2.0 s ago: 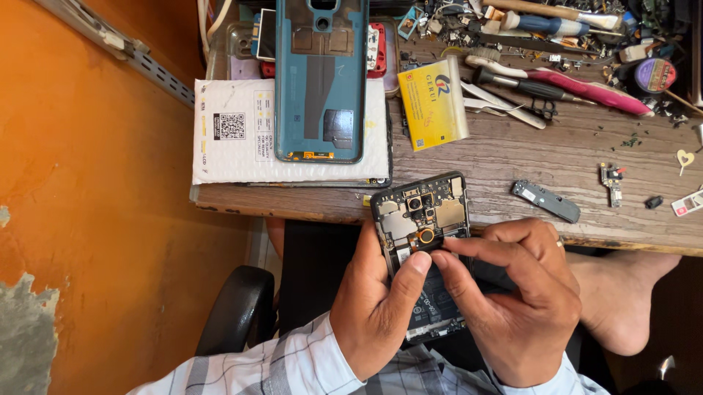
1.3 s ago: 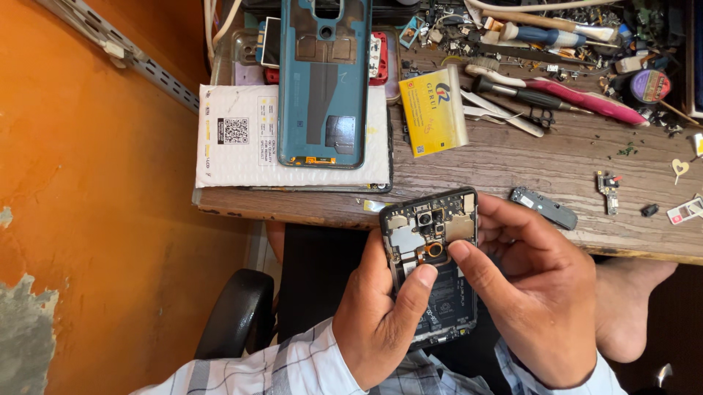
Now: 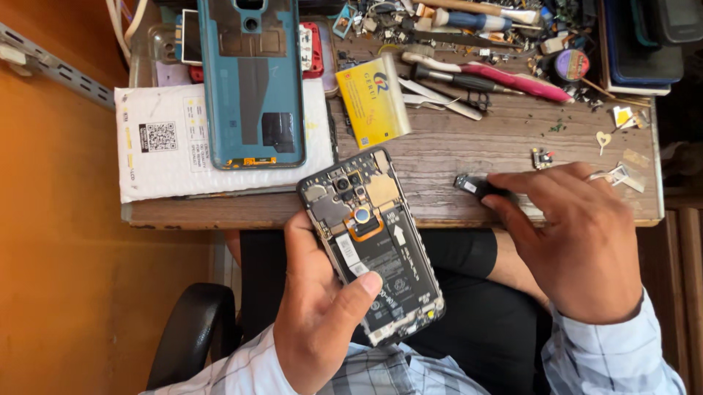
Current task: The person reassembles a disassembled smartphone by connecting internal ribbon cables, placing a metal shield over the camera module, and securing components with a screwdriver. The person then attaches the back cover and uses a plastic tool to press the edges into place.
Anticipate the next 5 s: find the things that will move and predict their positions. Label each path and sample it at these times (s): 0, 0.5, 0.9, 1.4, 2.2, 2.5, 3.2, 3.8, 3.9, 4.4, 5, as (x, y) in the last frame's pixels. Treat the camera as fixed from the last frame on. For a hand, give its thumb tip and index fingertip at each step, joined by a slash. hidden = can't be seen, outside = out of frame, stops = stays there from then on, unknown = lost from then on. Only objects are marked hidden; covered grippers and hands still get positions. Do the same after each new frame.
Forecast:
opened smartphone: (371, 247) (357, 229) (358, 225) (365, 222) (378, 230) (376, 229) (384, 218) (395, 235) (394, 237) (398, 242) (418, 256)
narrow black speaker cover: (483, 189) (549, 210) (489, 299) (454, 314) (435, 316) (435, 311) (435, 310) (439, 310) (436, 312) (436, 320) (440, 331)
left hand: (369, 277)/(343, 203) (348, 288)/(320, 191) (347, 298)/(315, 184) (366, 307)/(313, 174) (400, 328)/(331, 176) (399, 326)/(320, 177) (419, 329)/(363, 197) (414, 329)/(378, 210) (415, 330)/(377, 209) (417, 330)/(380, 214) (420, 342)/(393, 229)
right hand: (484, 202)/(492, 174) (552, 214)/(569, 203) (511, 299)/(523, 261) (480, 343)/(483, 290) (473, 341)/(454, 285) (492, 313)/(505, 214) (471, 302)/(458, 281) (460, 306)/(454, 273) (462, 309)/(455, 277) (482, 303)/(485, 242) (458, 247)/(460, 222)

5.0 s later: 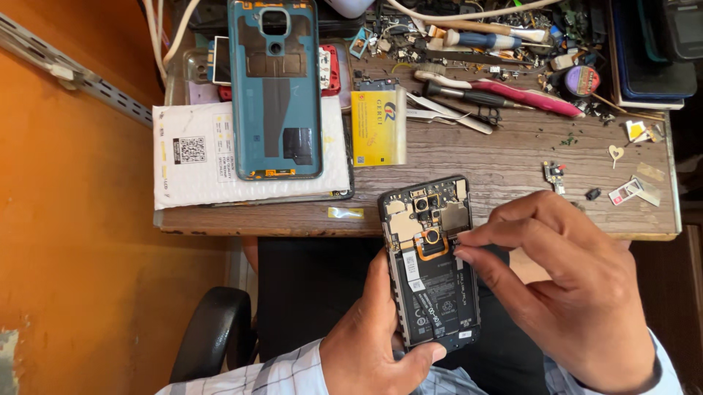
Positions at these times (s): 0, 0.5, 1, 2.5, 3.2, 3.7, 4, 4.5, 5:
opened smartphone: (431, 266) (426, 266) (425, 271) (417, 255) (426, 265) (432, 265) stops
small black camera bracket: (489, 115) (489, 115) (489, 115) (515, 141) (477, 199) (439, 193) (425, 203) stops
left hand: (432, 352)/(405, 239) (432, 349)/(402, 237) (431, 349)/(404, 239) (424, 338)/(398, 230) (427, 343)/(404, 235) stops
right hand: (469, 257)/(472, 233) (508, 190)/(522, 178) (498, 133)/(504, 112) (528, 160)/(536, 138) (501, 204)/(493, 207) (463, 198)/(474, 184) (450, 227)/(444, 209) (441, 219)/(436, 194) (445, 224)/(448, 182)

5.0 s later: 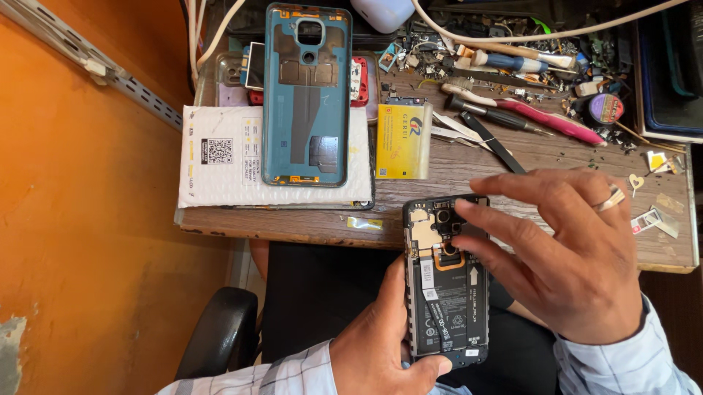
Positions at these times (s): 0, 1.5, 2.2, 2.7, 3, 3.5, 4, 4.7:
opened smartphone: (446, 283) (447, 283) (395, 279) (376, 277) (379, 275) stops
narrow black speaker cover: (458, 358) (459, 361) (424, 355) (409, 351) stops
small black camera bracket: (448, 222) (445, 220) (377, 216) (358, 217) (362, 214) stops
black motherboard cover with camera glass: (403, 100) (403, 100) (403, 100) (403, 100) (403, 100) (403, 100) (403, 100) (398, 123)
left hand: (440, 362)/(420, 249) (442, 364)/(425, 249) (406, 360)/(381, 245) (387, 357)/(357, 245) (388, 357)/(364, 244) (385, 357)/(365, 242) (388, 353)/(365, 241) (392, 349)/(364, 242)
right hand: (462, 243)/(470, 202) (514, 220)/(531, 193) (516, 212)/(530, 184) (463, 109)/(447, 82) (432, 103)/(414, 81) (427, 118)/(407, 76) (447, 101)/(435, 76) (409, 132)/(406, 87)

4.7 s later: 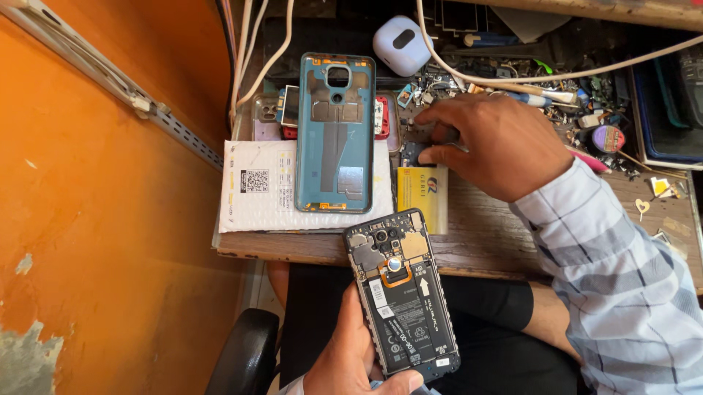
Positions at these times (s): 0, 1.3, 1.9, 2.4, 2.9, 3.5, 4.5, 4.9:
opened smartphone: (402, 298) (400, 300) (411, 296) (426, 311) outside outside outside outside
narrow black speaker cover: (432, 369) (432, 372) (437, 367) (440, 384) outside outside outside outside
small black camera bracket: (387, 239) (386, 243) (399, 241) (424, 253) (490, 337) outside outside outside
black motherboard cover with camera glass: (417, 155) (533, 232) (536, 205) (523, 266) (589, 375) outside outside outside
left hand: (415, 370)/(383, 264) (412, 379)/(385, 273) (419, 373)/(390, 265) (424, 392)/(401, 282) outside/(453, 351) outside outside outside
right hand: (425, 161)/(421, 121) (570, 233)/(551, 209) (569, 217)/(589, 193) (549, 250)/(539, 227) (580, 327)/(560, 293) outside outside outside

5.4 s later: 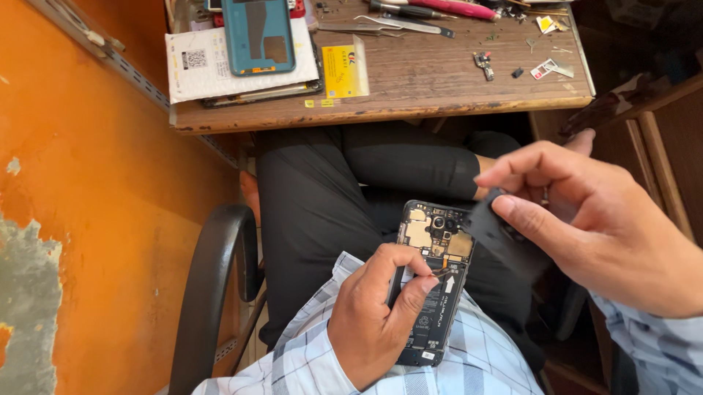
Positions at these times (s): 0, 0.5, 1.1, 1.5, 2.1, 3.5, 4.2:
opened smartphone: (431, 283) (429, 283) (429, 279) (425, 285) (410, 286) stops
black motherboard cover with camera glass: (507, 235) (438, 230) (436, 225) (433, 230) (414, 228) stops
left hand: (430, 278)/(417, 271) (430, 282)/(415, 272) (430, 279)/(415, 269) (406, 270)/(378, 211) (392, 238)/(400, 220) (411, 260)/(399, 228) (386, 242)/(398, 226)
right hand: (501, 214)/(483, 190) (429, 238)/(415, 209) (463, 226)/(454, 173) (461, 248)/(446, 225) (448, 243)/(426, 224) (430, 256)/(415, 219) (429, 253)/(411, 216)

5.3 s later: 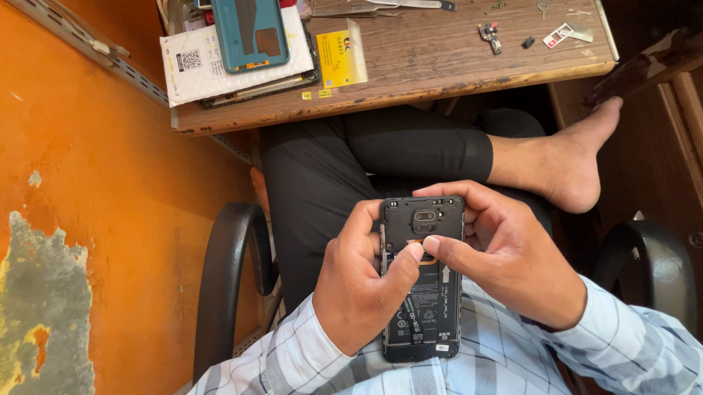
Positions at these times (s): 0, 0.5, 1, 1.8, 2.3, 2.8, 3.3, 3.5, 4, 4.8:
opened smartphone: (422, 279) (423, 279) (422, 261) (360, 192) (357, 192) (353, 192) (371, 168) (375, 172) stops
narrow black speaker cover: (422, 351) (423, 352) (426, 337) (394, 263) (393, 265) (390, 267) (399, 253) (404, 247) (411, 250) (410, 250)
black motherboard cover with camera glass: (423, 221) (425, 220) (417, 198) (333, 136) (326, 136) (321, 135) (348, 108) (349, 112) (358, 116) (355, 114)
left hand: (415, 251)/(405, 216) (388, 236)/(409, 215) (356, 212)/(422, 198) (279, 161)/(362, 141) (277, 175)/(349, 139) (273, 173)/(338, 136) (394, 258)/(374, 160) (395, 257)/(379, 165) (395, 257)/(388, 172) (391, 251)/(384, 171)
right hand: (431, 247)/(417, 200) (433, 245)/(419, 200) (431, 220)/(411, 182) (427, 260)/(397, 249) (416, 252)/(395, 253) (413, 259)/(393, 260) (432, 242)/(403, 242) (438, 235)/(409, 241) (458, 228)/(420, 250) (477, 220)/(417, 248)

